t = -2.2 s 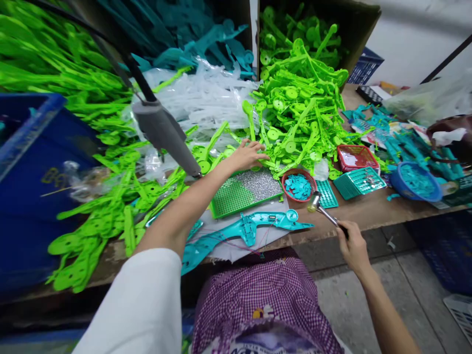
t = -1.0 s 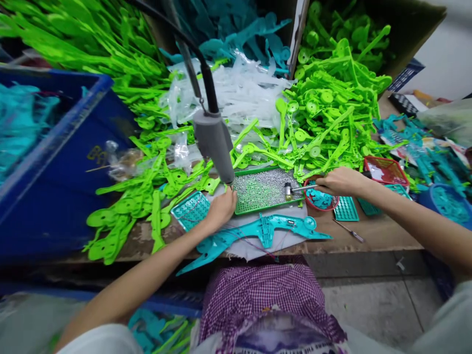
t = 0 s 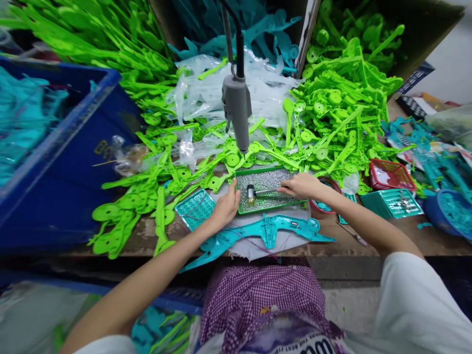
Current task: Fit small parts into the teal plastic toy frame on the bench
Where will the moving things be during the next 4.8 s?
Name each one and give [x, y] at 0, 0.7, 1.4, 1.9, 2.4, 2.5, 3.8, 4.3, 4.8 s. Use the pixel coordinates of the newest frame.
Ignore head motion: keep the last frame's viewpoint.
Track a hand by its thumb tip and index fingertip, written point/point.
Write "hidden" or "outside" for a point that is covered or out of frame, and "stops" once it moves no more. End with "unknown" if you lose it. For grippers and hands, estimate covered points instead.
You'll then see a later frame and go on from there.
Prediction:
small hammer with black handle: [271, 192] [291, 181] [272, 189] [282, 188] [308, 191] [311, 194] [307, 220] [405, 280] [402, 243]
right hand: [279, 189]/[286, 188] [296, 184]/[302, 183] [277, 187]/[284, 186] [289, 186]/[296, 185] [311, 191]/[318, 189] [312, 191]/[319, 190] [305, 212]/[306, 219] [392, 268]/[397, 272] [385, 236]/[387, 239]

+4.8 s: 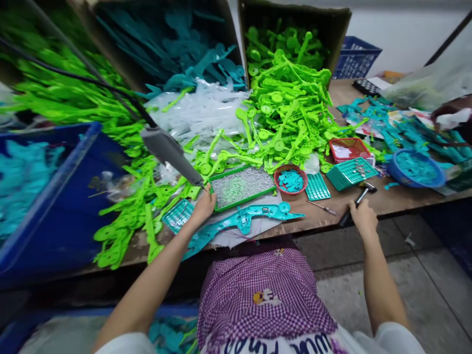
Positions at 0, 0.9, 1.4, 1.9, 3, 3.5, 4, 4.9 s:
green tray of screws: [242, 187] [242, 189] [237, 189] [237, 171] [236, 184] [236, 189] [225, 187] [239, 186]
grey electric screwdriver: [170, 153] [170, 153] [204, 153] [251, 153] [237, 150] [194, 148] [120, 138] [120, 138]
left hand: [214, 194]/[210, 185] [215, 197]/[211, 188] [214, 200]/[211, 188] [214, 174]/[213, 174] [209, 192]/[208, 183] [213, 201]/[213, 192] [203, 192]/[208, 188] [204, 185]/[203, 179]
right hand: [352, 204]/[359, 207] [193, 168]/[206, 152] [208, 168]/[218, 161] [253, 170]/[260, 166] [242, 168]/[251, 168] [207, 167]/[221, 167] [221, 174]/[222, 172] [238, 210]/[236, 212]

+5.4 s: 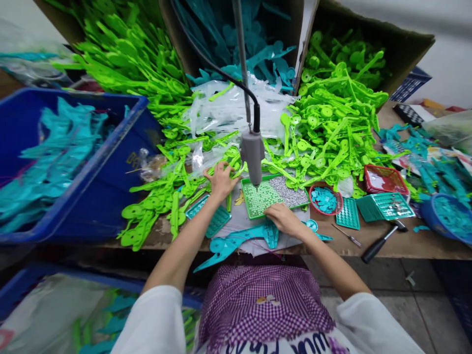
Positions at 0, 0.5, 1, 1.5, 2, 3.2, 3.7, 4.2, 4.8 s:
thin red string: hidden hidden hidden hidden hidden [278, 224] [280, 226] [237, 223] [242, 222]
left hand: [237, 175]/[234, 172] [235, 184]/[229, 167] [210, 248]/[207, 238] [208, 189]/[199, 182] [235, 248]/[235, 242] [237, 195]/[248, 193] [235, 189]/[248, 188] [227, 219]/[224, 219] [243, 238]/[244, 231]
right hand: [266, 215]/[262, 217] [258, 208]/[255, 204] [267, 192]/[265, 181] [268, 251]/[271, 251] [270, 253]/[269, 252] [289, 216]/[290, 218] [321, 198]/[323, 202] [336, 211]/[336, 213] [259, 208]/[260, 203]

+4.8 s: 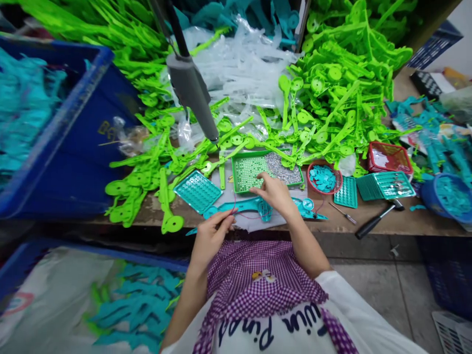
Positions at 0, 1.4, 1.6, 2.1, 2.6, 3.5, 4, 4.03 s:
thin red string: [235, 201] [271, 193] [270, 201] [267, 223] [274, 208] hidden hidden hidden
left hand: [236, 216]/[238, 210] [186, 188]/[180, 194] [254, 215]/[250, 216] [266, 220]/[262, 225] [254, 219]/[251, 213] [263, 207]/[261, 209] stops
right hand: [254, 187]/[255, 182] [370, 183]/[368, 175] [243, 228]/[234, 202] [269, 227]/[271, 235] [277, 206]/[277, 210] [277, 208]/[280, 210] stops

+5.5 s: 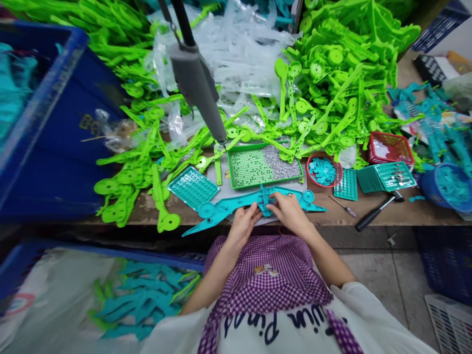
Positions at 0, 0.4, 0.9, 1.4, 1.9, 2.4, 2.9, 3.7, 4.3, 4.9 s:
thin red string: hidden hidden hidden hidden hidden [283, 226] [287, 224] [286, 225] [280, 218] [238, 192]
left hand: [260, 201]/[260, 202] [260, 217]/[260, 216] [251, 203]/[251, 205] [248, 186]/[247, 189] [241, 202]/[242, 204] [241, 203]/[240, 207] [240, 204]/[239, 207] [237, 205]/[236, 208] [236, 202]/[234, 206] [212, 191]/[209, 194]
right hand: [268, 205]/[267, 202] [271, 203]/[266, 201] [270, 199]/[267, 199] [269, 199]/[267, 201] [269, 199]/[267, 200] [268, 203]/[266, 207] [269, 202]/[266, 201] [269, 203]/[265, 201] [272, 192]/[265, 189] [264, 191]/[263, 191]

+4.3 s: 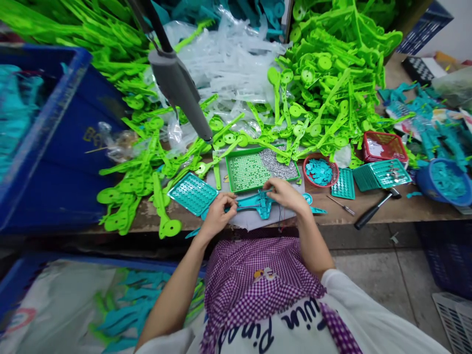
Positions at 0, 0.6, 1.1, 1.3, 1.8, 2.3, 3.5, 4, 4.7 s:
thin red string: [280, 219] [237, 195] [224, 205] [224, 207] hidden hidden hidden hidden hidden
left hand: [235, 205]/[233, 209] [211, 195]/[209, 198] [164, 210]/[156, 213] [167, 214]/[154, 211] [252, 173]/[253, 169] [247, 212]/[252, 208] [236, 207]/[234, 209] [231, 209]/[231, 212] [158, 212]/[162, 211]
right hand: [270, 193]/[264, 191] [263, 193]/[262, 193] [271, 195]/[267, 197] [274, 215]/[268, 212] [266, 198]/[266, 195] [264, 192]/[265, 193] [269, 203]/[262, 197] [274, 199]/[272, 199] [243, 211]/[239, 203]

